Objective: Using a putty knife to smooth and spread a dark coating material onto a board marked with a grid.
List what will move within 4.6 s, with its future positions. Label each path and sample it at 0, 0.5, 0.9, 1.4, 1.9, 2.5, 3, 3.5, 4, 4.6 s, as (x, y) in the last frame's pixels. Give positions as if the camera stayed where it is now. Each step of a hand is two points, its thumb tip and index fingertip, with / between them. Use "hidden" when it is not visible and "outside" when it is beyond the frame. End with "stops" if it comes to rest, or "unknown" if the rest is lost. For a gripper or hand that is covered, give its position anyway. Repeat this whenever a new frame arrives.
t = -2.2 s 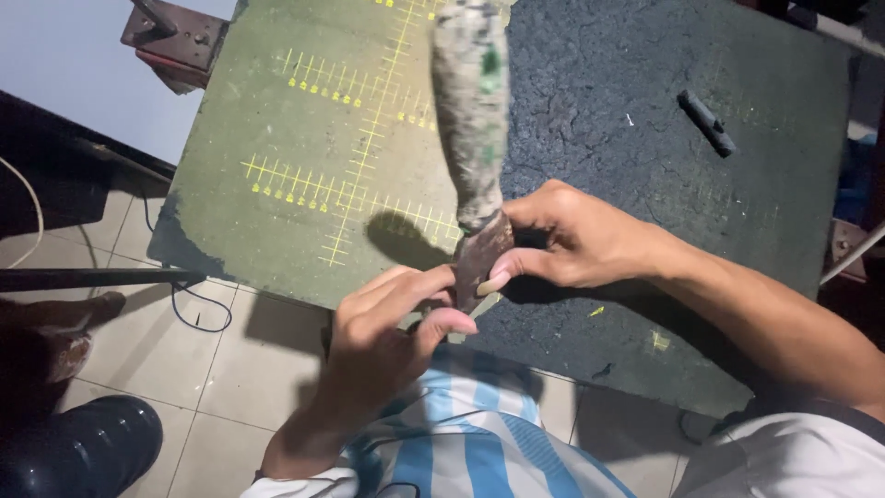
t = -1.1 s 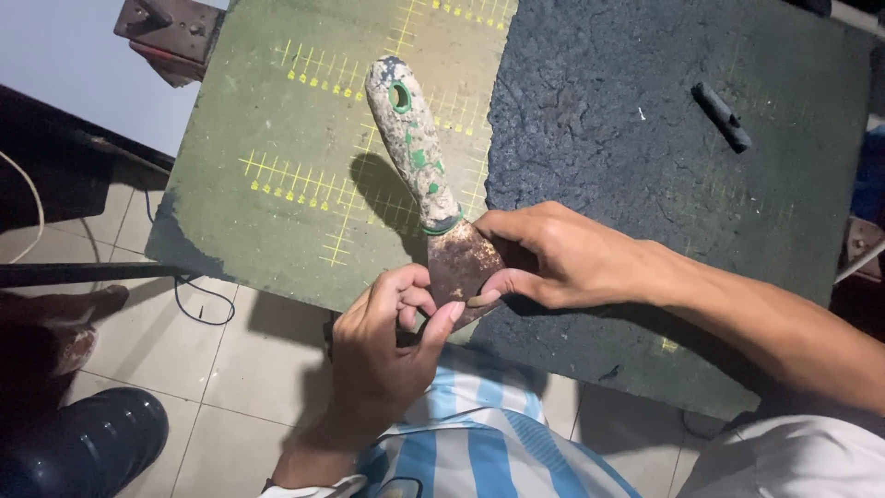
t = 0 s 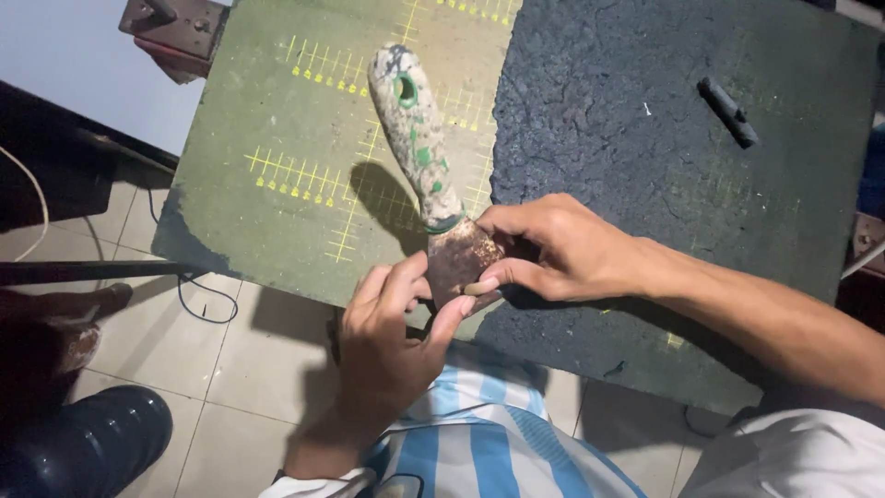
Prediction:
putty knife with paint-crusted green handle: (434, 183) (429, 192) (421, 205) (418, 203) (410, 216) (419, 206) (420, 218) (424, 209) (421, 219) (426, 213)
left hand: (466, 300)/(434, 264) (463, 304)/(429, 270) (464, 311)/(437, 285) (460, 308)/(430, 286) (463, 318)/(433, 324) (464, 310)/(438, 298) (469, 320)/(438, 324) (468, 311)/(443, 307) (468, 324)/(437, 329) (469, 318)/(441, 313)
right hand: (481, 282)/(479, 261) (479, 280)/(484, 262) (472, 288)/(515, 264) (473, 281)/(504, 270) (466, 291)/(517, 268) (474, 285)/(516, 272) (483, 290)/(506, 279) (482, 285)/(527, 269) (491, 292)/(514, 288) (485, 289)/(533, 270)

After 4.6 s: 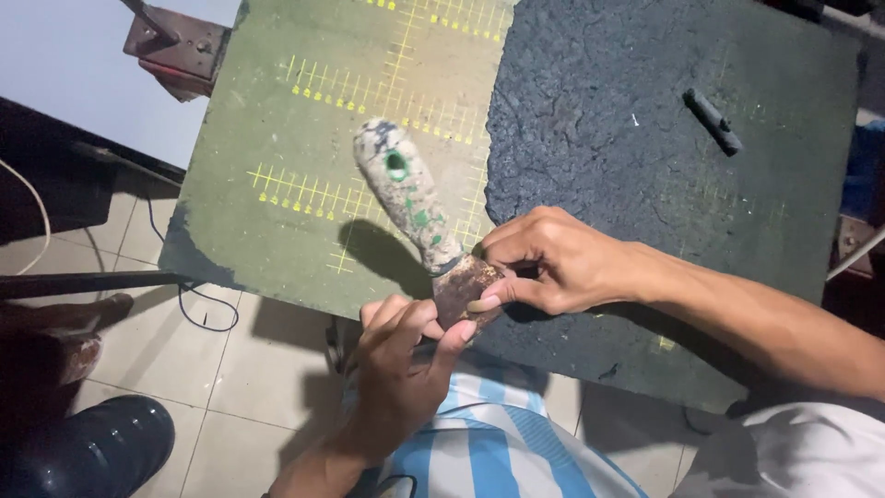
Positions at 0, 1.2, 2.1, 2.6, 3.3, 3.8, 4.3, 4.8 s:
putty knife with paint-crusted green handle: (425, 227) (418, 235) (420, 218) (416, 233) (415, 264) (409, 239) (415, 245) (416, 268)
left hand: (467, 327)/(441, 323) (470, 326)/(434, 352) (466, 314)/(439, 340) (463, 324)/(432, 346) (473, 347)/(426, 363) (463, 330)/(429, 351) (471, 332)/(429, 369) (470, 345)/(430, 369)
right hand: (482, 300)/(528, 279) (479, 303)/(532, 277) (496, 294)/(497, 282) (496, 302)/(482, 290) (492, 308)/(490, 311) (488, 292)/(487, 290) (489, 292)/(515, 296) (497, 307)/(511, 307)

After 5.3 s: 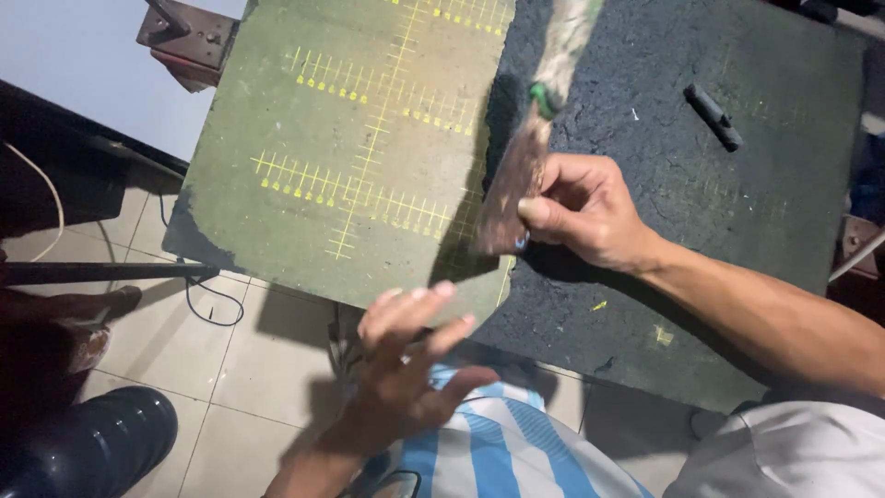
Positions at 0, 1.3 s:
putty knife with paint-crusted green handle: (553, 83) (603, 289)
left hand: (494, 375)/(468, 324) (474, 259)/(492, 198)
right hand: (525, 210)/(532, 214) (575, 255)/(536, 228)

